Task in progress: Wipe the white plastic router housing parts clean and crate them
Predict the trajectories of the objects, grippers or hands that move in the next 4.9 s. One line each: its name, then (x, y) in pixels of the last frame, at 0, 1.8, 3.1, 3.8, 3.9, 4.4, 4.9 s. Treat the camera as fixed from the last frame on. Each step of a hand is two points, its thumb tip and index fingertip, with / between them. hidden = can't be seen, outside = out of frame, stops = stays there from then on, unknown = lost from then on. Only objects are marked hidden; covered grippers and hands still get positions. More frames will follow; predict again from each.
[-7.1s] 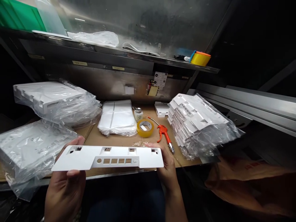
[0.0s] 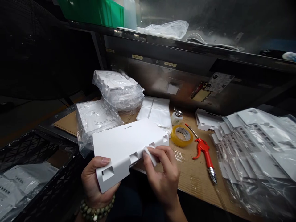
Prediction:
white plastic router housing: (129, 148) hidden (142, 155) (147, 148) (147, 148) (147, 147) (147, 142)
small white wiping cloth: (151, 156) (143, 182) (190, 154) (209, 152) (204, 152) (167, 154) (147, 161)
right hand: (148, 154)/(147, 151) (140, 186)/(139, 173) (190, 155)/(184, 149) (208, 155)/(207, 150) (203, 155)/(202, 149) (166, 154)/(164, 149) (146, 166)/(143, 159)

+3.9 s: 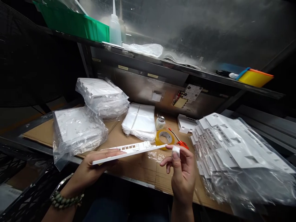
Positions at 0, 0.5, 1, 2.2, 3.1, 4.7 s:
white plastic router housing: (129, 152) (128, 151) (128, 147) (138, 144) (123, 148) (115, 173)
small white wiping cloth: (176, 150) (145, 155) (126, 163) (175, 155) (121, 184) (161, 143)
left hand: (115, 162)/(122, 154) (118, 163)/(128, 157) (121, 162)/(130, 155) unknown
right hand: (174, 153)/(175, 148) (145, 156)/(143, 151) (124, 168)/(121, 161) (172, 158)/(173, 153) (117, 187)/(112, 181) (161, 141)/(159, 138)

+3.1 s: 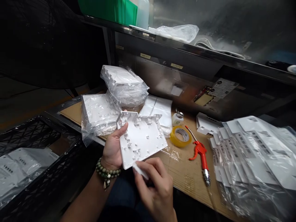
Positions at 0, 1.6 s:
white plastic router housing: (141, 138) (131, 159)
small white wiping cloth: (140, 171) (182, 139)
left hand: (128, 123)/(142, 121) (113, 138)/(123, 126)
right hand: (136, 173)/(133, 166) (181, 138)/(179, 134)

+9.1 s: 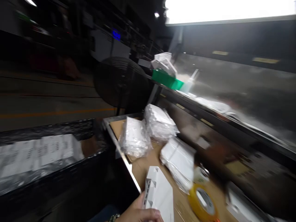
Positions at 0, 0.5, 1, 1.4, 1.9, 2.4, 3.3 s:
white plastic router housing: (159, 194) (132, 127) (136, 128) (132, 135) (86, 130) hidden hidden
stack of bagged white housings: (135, 138) (135, 138) (136, 143) (128, 146) (89, 136) (83, 140) (75, 141)
clear plastic bag: (160, 199) (133, 131) (136, 133) (131, 140) (85, 136) hidden hidden
left hand: (157, 209)/(160, 193) (128, 125)/(127, 121) (132, 128)/(130, 123) (126, 134)/(123, 128) (81, 132)/(79, 130) (74, 162)/(75, 152) (23, 177)/(14, 171)

